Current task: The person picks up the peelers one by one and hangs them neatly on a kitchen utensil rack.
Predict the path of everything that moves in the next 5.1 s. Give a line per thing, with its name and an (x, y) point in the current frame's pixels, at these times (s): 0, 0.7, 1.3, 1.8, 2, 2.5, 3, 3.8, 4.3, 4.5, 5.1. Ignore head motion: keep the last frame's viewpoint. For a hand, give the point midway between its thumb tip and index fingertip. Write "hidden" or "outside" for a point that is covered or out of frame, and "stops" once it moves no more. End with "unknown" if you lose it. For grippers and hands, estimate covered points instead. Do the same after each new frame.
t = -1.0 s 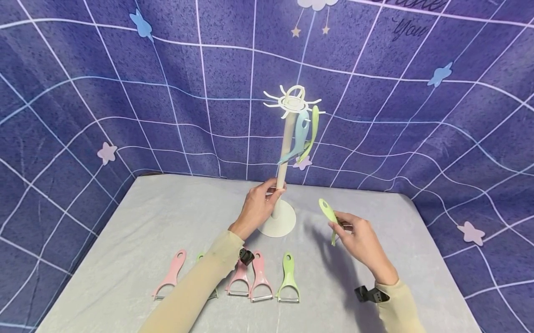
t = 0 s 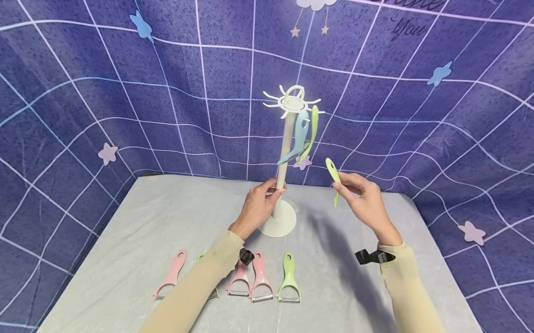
green peeler: (336, 179) (335, 152) (332, 127) (328, 119) (325, 119) (319, 121) (318, 123) stops
right hand: (328, 181) (327, 151) (323, 126) (319, 120) (316, 119) (312, 120) (310, 121) (307, 125) (311, 134) (312, 143) (304, 179)

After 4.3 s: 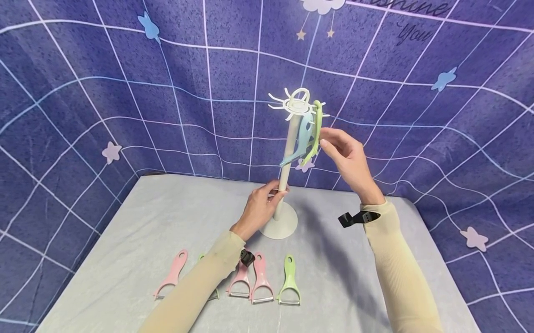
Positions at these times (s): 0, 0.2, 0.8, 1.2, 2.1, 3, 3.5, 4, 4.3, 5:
right hand: (315, 136) (315, 145) (307, 182) (305, 194) (298, 224) (291, 255) (289, 268) (285, 273) (282, 278) (285, 278)

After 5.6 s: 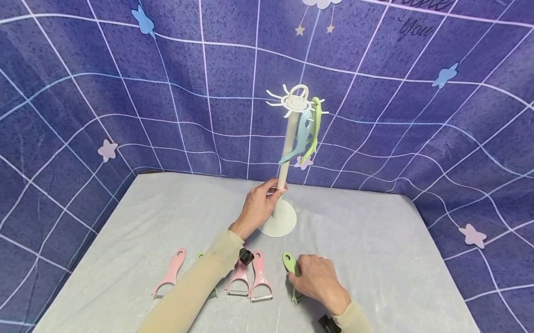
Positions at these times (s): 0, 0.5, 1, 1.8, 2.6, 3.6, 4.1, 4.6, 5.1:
green peeler: (293, 273) (297, 269) (306, 261) (318, 236) (324, 196) (324, 151) (323, 138) (320, 121) (314, 106)
right hand: (289, 275) (293, 271) (298, 264) (309, 235) (315, 194) (317, 151) (312, 132) (309, 118) (304, 109)

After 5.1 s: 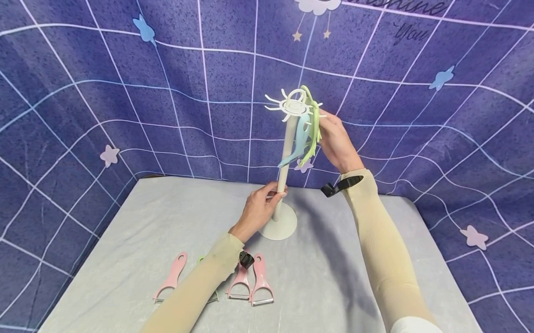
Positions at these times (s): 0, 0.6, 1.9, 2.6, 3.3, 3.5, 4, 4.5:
green peeler: (312, 109) (310, 105) (303, 101) stops
left hand: (281, 191) (281, 192) (281, 191) (281, 192) (281, 192) (280, 192) (276, 190) (256, 202)
right hand: (303, 112) (302, 111) (300, 119) (302, 122) (307, 161) (303, 168) (294, 175) (287, 176)

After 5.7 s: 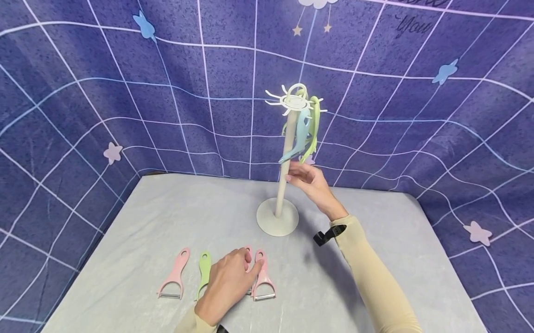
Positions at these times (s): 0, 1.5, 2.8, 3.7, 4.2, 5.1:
pink peeler: (264, 276) (266, 273) (267, 266) (248, 208) (251, 163) (270, 108)
left hand: (250, 263) (261, 272) (262, 265) (243, 203) (246, 158) (263, 106)

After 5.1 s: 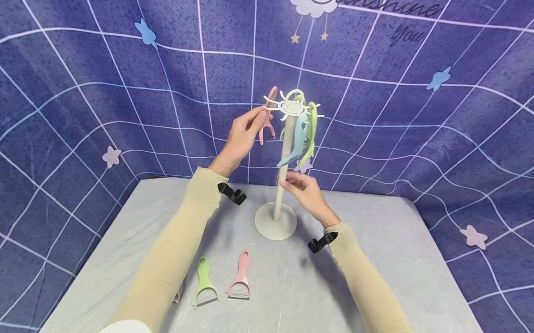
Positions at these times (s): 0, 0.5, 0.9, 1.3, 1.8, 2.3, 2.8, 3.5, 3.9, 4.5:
left hand: (262, 111) (269, 107) (272, 113) (271, 117) (267, 116) (258, 144) (247, 208) (235, 248) (236, 265) (239, 275)

